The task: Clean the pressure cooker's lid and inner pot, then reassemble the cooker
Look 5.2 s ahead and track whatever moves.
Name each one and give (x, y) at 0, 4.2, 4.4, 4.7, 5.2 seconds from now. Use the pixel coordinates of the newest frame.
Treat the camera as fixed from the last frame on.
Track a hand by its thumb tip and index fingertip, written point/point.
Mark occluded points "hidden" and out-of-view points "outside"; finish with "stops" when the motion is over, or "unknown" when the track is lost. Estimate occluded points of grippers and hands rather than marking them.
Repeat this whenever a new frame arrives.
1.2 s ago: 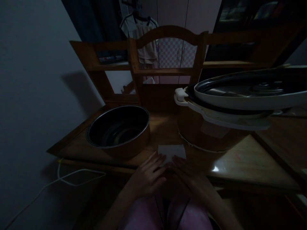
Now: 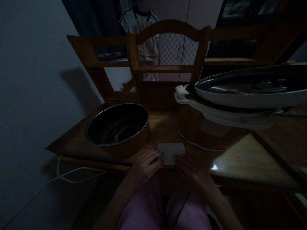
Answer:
white paper tissue: (171, 153) (164, 152) (161, 138) (159, 127) (126, 122)
dark metal inner pot: (118, 130) (118, 130) (117, 127) (114, 129) (104, 130)
left hand: (160, 166)/(164, 162) (132, 142)/(126, 133) (132, 138)/(124, 145) (120, 131)/(114, 141) (109, 125)/(107, 138)
right hand: (182, 169)/(173, 165) (170, 143)/(163, 143) unknown

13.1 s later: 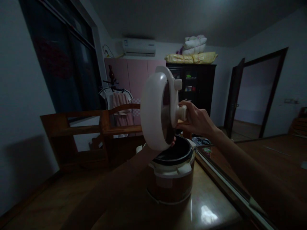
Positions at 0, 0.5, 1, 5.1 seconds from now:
white pressure cooker lid: (161, 110) (167, 116) (190, 123) hidden
right hand: (176, 123)/(180, 106) (170, 102)/(177, 98) (176, 107)/(190, 111) unknown

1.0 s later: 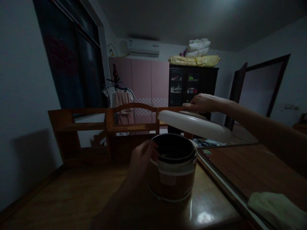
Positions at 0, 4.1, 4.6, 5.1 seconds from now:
white pressure cooker lid: (194, 124) hidden (172, 146) (173, 146)
left hand: (156, 143)/(158, 149) (143, 151)/(136, 140) (141, 151)/(137, 142) (141, 151)/(139, 143)

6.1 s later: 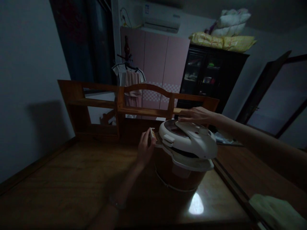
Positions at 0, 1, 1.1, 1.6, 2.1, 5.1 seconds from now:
white pressure cooker lid: (188, 138) (186, 141) (186, 142) (187, 142) (187, 142) (203, 140)
left hand: (153, 137)/(152, 129) (154, 137)/(151, 129) (154, 137)/(152, 129) (153, 137)/(152, 128) (161, 139)/(160, 129) (160, 152)/(158, 150)
right hand: (180, 121)/(180, 117) (178, 123)/(187, 123) (178, 123)/(188, 123) (180, 126)/(184, 122) (180, 126)/(185, 122) (240, 181)/(235, 181)

